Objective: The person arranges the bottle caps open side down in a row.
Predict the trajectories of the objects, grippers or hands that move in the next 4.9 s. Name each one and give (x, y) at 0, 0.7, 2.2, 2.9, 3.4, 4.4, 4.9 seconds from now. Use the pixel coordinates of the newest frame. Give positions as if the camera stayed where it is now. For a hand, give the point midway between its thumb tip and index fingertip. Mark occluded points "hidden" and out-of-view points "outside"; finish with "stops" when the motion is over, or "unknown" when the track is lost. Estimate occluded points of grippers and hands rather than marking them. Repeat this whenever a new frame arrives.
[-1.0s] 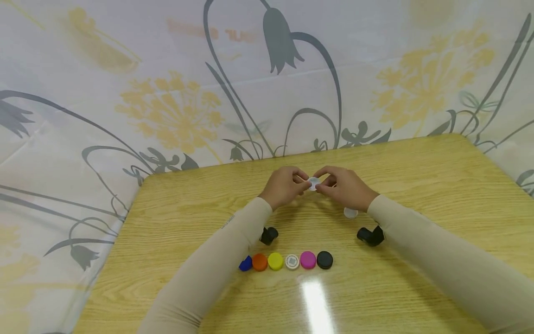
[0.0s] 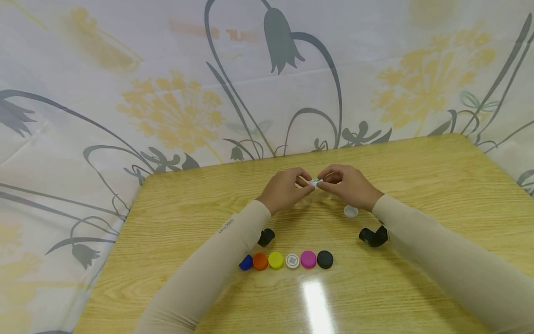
white bottle cap with green logo: (315, 183) (319, 182) (342, 241) (341, 251) (341, 255) stops
left hand: (315, 184) (321, 186) (342, 243) (341, 253) (341, 257) (340, 258) (339, 250)
right hand: (319, 181) (323, 182) (343, 244) (342, 253) (342, 256) (343, 259) (345, 250)

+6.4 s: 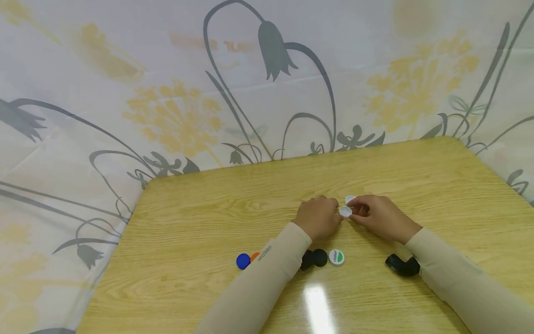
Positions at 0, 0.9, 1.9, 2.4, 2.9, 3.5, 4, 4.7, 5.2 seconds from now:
white bottle cap with small lettering: (345, 212) (345, 217) (344, 205) (343, 204) (343, 206) (345, 203) (345, 200) (351, 206) (354, 233)
left hand: (340, 215) (339, 221) (342, 202) (342, 202) (342, 206) (344, 204) (345, 204) (351, 209) (354, 235)
right hand: (349, 212) (347, 218) (347, 207) (346, 203) (346, 202) (347, 203) (347, 201) (352, 208) (355, 234)

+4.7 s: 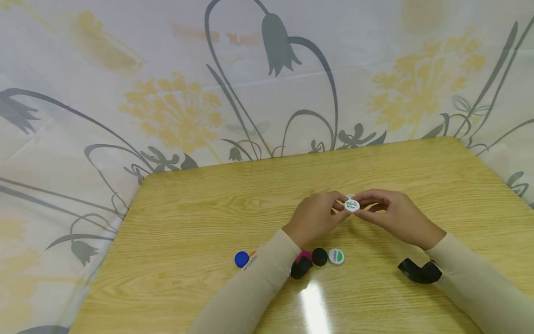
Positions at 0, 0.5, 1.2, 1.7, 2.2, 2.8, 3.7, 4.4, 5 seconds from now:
white bottle cap with small lettering: (352, 205) (355, 233) (355, 252) (353, 255) stops
left hand: (352, 209) (355, 235) (355, 253) (350, 258) (350, 258) (347, 234) (349, 195) (347, 198) (345, 201)
right hand: (353, 207) (356, 234) (356, 252) (354, 255) (354, 255) (359, 234) (358, 198) (353, 202) (353, 201)

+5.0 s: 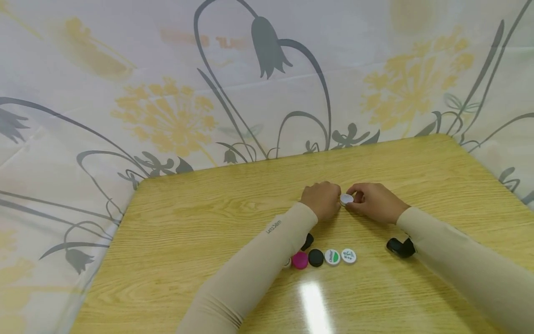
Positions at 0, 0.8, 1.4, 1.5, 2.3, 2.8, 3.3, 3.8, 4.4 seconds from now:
white bottle cap with blue logo: (346, 199) (346, 185) (346, 181) (346, 181) (343, 189) (348, 186) (364, 213) (368, 236) (367, 251)
left hand: (340, 201) (343, 184) (343, 180) (343, 181) (343, 190) (346, 188) (361, 216) (365, 238) (365, 252)
right hand: (347, 201) (347, 187) (347, 183) (347, 182) (345, 185) (349, 186) (364, 213) (368, 236) (367, 249)

